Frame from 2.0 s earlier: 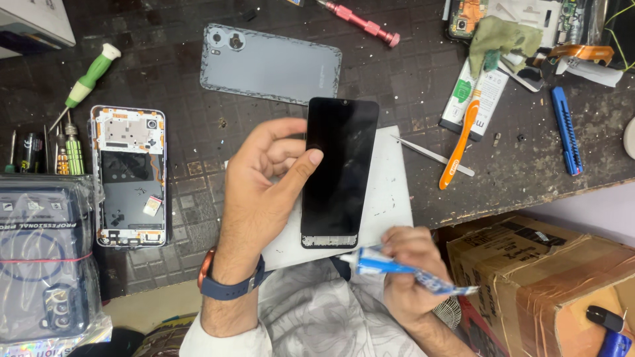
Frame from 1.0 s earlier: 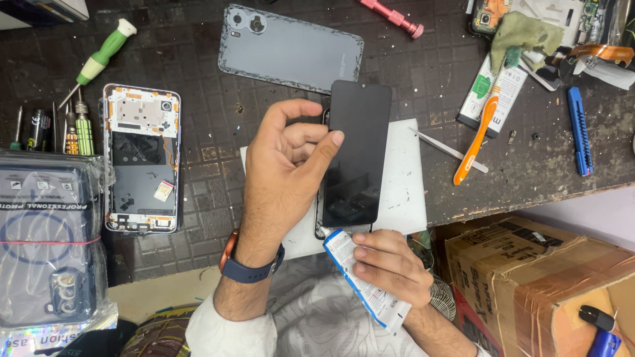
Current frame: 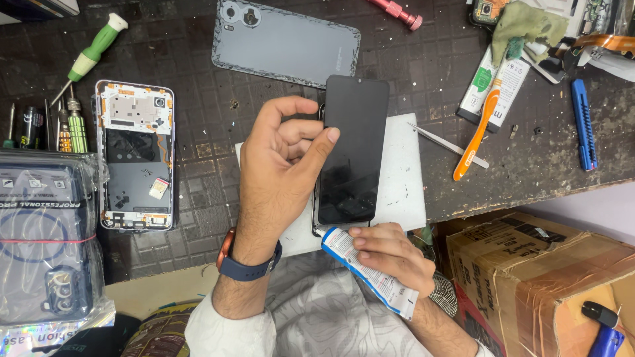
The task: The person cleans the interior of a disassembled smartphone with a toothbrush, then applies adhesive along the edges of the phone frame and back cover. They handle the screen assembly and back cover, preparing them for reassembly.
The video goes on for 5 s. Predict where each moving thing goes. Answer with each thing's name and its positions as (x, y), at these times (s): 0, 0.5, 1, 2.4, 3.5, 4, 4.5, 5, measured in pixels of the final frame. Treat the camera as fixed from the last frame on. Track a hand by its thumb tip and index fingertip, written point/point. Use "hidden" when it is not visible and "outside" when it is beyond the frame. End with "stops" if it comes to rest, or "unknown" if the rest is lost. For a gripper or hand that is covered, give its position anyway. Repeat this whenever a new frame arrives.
blue and white T-7000 glue tube: (365, 270) (366, 269) (374, 266) (391, 258) (408, 256) (415, 255) (421, 251) (426, 248)
right hand: (352, 263)/(359, 251) (355, 265)/(360, 251) (359, 255)/(368, 247) (377, 237)/(383, 240) (399, 231)/(401, 236) (398, 233)/(406, 236) (405, 230)/(412, 233) (418, 226)/(417, 230)

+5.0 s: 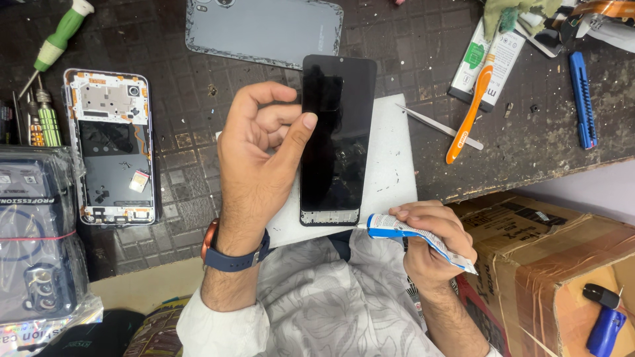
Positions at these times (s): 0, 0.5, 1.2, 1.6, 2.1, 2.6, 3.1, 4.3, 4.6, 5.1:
blue and white T-7000 glue tube: (419, 236) (425, 232) (426, 229) (427, 226) (427, 222) (428, 219) (429, 215) (429, 204) (430, 203) (456, 200)
right hand: (411, 214)/(410, 217) (416, 213)/(418, 216) (418, 214)/(419, 213) (418, 206)/(420, 210) (421, 205)/(421, 205) (419, 206)/(422, 202) (422, 202)/(424, 198) (424, 195)/(425, 188) (425, 195)/(424, 187) (449, 198)/(448, 190)

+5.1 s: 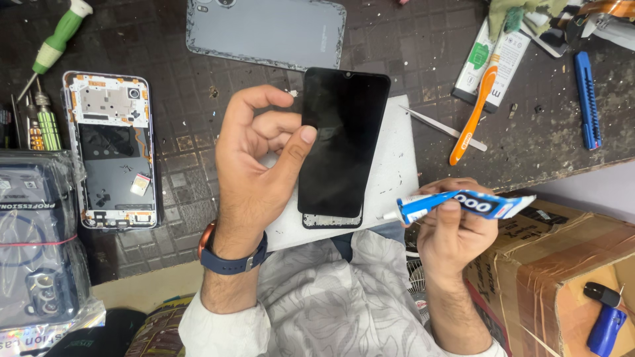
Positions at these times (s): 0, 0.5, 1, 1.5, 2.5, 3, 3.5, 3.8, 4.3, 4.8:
black phone screen: (340, 142) (345, 145) (345, 148) (344, 145) (347, 160) (340, 161) (337, 163) (337, 165) (337, 164) (337, 159)
blue and white T-7000 glue tube: (458, 204) (534, 168) (566, 131) (562, 118) stops
left hand: (311, 130)/(287, 103) (314, 135)/(293, 107) (315, 138)/(296, 108) (314, 138)/(293, 106) (328, 146)/(318, 103) (299, 136)/(272, 114) (291, 130)/(273, 106) (318, 168)/(302, 144) (319, 172)/(311, 153) (324, 172)/(318, 157)
right hand: (451, 202)/(450, 193) (557, 163)/(546, 151) (561, 151)/(569, 136) (496, 177)/(525, 174) (369, 146)/(396, 93) (360, 146)/(381, 90) (358, 146)/(372, 90) (359, 144)/(373, 91) (357, 144)/(368, 94) (359, 144)/(365, 94)

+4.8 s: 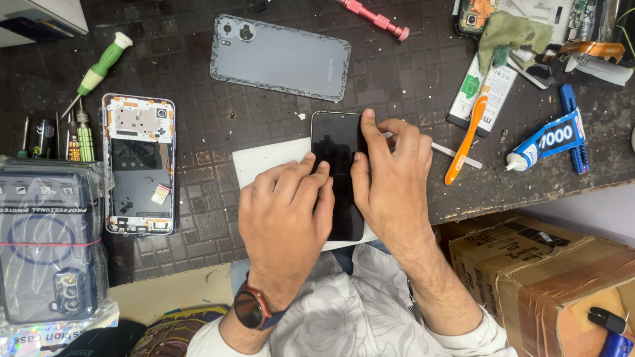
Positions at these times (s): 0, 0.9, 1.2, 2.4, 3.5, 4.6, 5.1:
phone body with exposed battery: hidden (363, 170) (301, 169) (340, 193) (381, 188) stops
gray phone back cover: (280, 58) (280, 58) (280, 58) (280, 58) (280, 58) (111, 174) (320, 185)
left hand: (328, 182)/(323, 168) (357, 210)/(317, 165) (291, 205)/(287, 184) (317, 190)/(323, 163) (278, 106)/(247, 13) (33, 132)/outside (320, 168)/(309, 109)
right hand: (361, 158)/(366, 114) (399, 153)/(393, 140) (398, 153)/(391, 142) (434, 156)/(407, 147) (421, 153)/(396, 154) (426, 163)/(396, 165) (421, 177)/(396, 176)

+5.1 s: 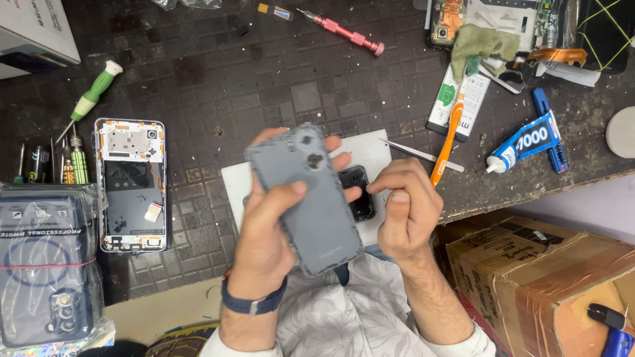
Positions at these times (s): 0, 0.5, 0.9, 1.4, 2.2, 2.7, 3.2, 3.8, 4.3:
blue and white T-7000 glue tube: (525, 141) (525, 141) (525, 141) (530, 137) (556, 173) (472, 244) (376, 201) (354, 186) (350, 197)
gray phone back cover: (305, 199) (322, 196) (319, 194) (318, 201) (317, 199) (316, 199) (316, 213) stops
left hand: (299, 184)/(287, 128) (296, 160)/(341, 147) (278, 157)/(325, 140) (262, 158)/(320, 140) (265, 161)/(316, 142) (260, 164)/(323, 144) (269, 161)/(333, 140) (269, 163)/(331, 143) (264, 162)/(329, 141)
right hand: (397, 187)/(377, 186) (379, 192)/(370, 191) (378, 202)/(383, 186) (509, 153)/(530, 155) (528, 198)/(557, 190) (448, 240)/(460, 221) (362, 190)/(351, 174) (343, 175)/(334, 162) (339, 187)/(332, 173)

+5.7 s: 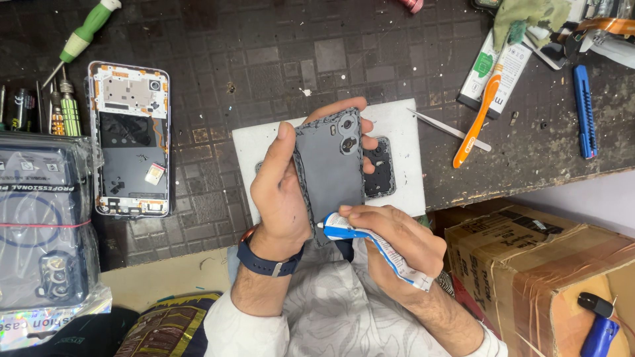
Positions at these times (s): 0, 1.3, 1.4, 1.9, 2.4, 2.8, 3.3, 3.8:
blue and white T-7000 glue tube: (375, 241) (376, 263) (377, 263) (384, 264) (399, 258) (409, 251) (418, 245) (417, 239)
right hand: (373, 227)/(357, 212) (361, 243)/(357, 236) (359, 244)/(358, 237) (370, 243)/(366, 234) (394, 240)/(382, 227) (405, 233)/(395, 222) (412, 227)/(406, 219) (411, 219)/(407, 212)

